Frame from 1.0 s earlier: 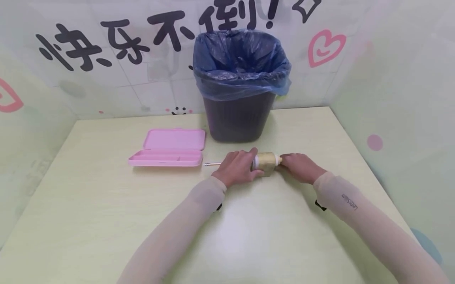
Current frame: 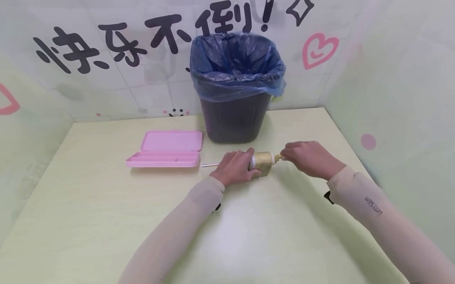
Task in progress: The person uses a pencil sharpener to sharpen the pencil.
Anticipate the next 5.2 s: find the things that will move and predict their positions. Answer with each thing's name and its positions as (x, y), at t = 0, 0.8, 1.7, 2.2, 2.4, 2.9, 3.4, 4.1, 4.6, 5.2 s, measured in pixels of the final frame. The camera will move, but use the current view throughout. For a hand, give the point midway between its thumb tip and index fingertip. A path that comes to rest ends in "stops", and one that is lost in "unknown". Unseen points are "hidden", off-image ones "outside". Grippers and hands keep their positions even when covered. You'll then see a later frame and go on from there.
right hand: (278, 161) (267, 150) (277, 171) (277, 157) (274, 149) (270, 164) (278, 173) (272, 148) (271, 163) (271, 167)

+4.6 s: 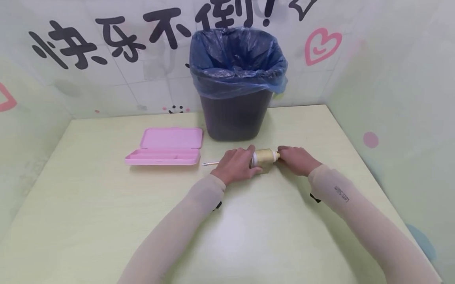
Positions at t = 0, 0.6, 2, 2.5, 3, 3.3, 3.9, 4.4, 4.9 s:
thin wooden pencil: (214, 163) (211, 162) (194, 154) (185, 149) (171, 144) (164, 148) (164, 157) (166, 161) (166, 163)
left hand: (250, 164) (249, 165) (215, 153) (206, 149) (185, 139) (175, 147) (172, 155) (174, 161) (176, 159)

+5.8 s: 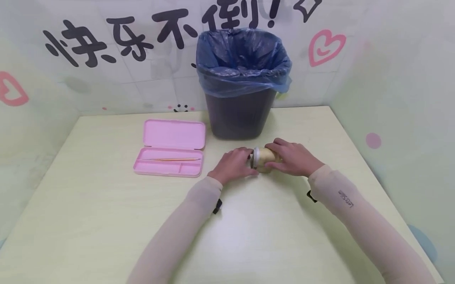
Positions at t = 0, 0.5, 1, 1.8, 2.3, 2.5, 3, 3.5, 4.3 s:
yellow hand-crank pencil sharpener: (264, 158) (265, 158) (266, 158) (270, 157) (276, 155) (279, 155) (279, 157) (278, 158) (277, 161)
clear shavings drawer: (259, 167) (259, 167) (259, 168) (258, 165) (256, 160) (252, 158) (251, 137) (251, 100) (230, 36)
left hand: (249, 166) (249, 166) (249, 168) (254, 166) (246, 160) (242, 158) (240, 140) (236, 103) (219, 40)
right hand: (260, 159) (260, 158) (262, 160) (266, 160) (272, 157) (276, 156) (275, 158) stops

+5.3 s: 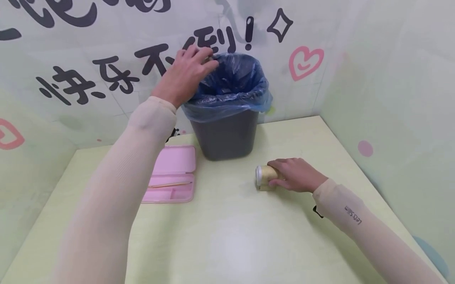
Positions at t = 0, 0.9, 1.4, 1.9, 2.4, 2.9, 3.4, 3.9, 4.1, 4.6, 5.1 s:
yellow hand-crank pencil sharpener: (267, 177) (265, 176) (263, 174) (260, 171) (261, 170) (258, 170) (255, 170) (253, 169) (251, 170) stops
clear shavings drawer: (211, 64) (204, 68) (211, 102) (222, 150) (232, 171) (238, 178) (237, 176) (241, 175) (242, 176) (243, 177) (246, 181)
left hand: (200, 66) (193, 71) (198, 105) (210, 154) (222, 173) (229, 180) (230, 178) (232, 177) (234, 177) (236, 178) (239, 179)
right hand: (263, 176) (261, 176) (259, 175) (257, 172) (257, 171) (255, 171) (251, 170) (250, 169) (247, 170) stops

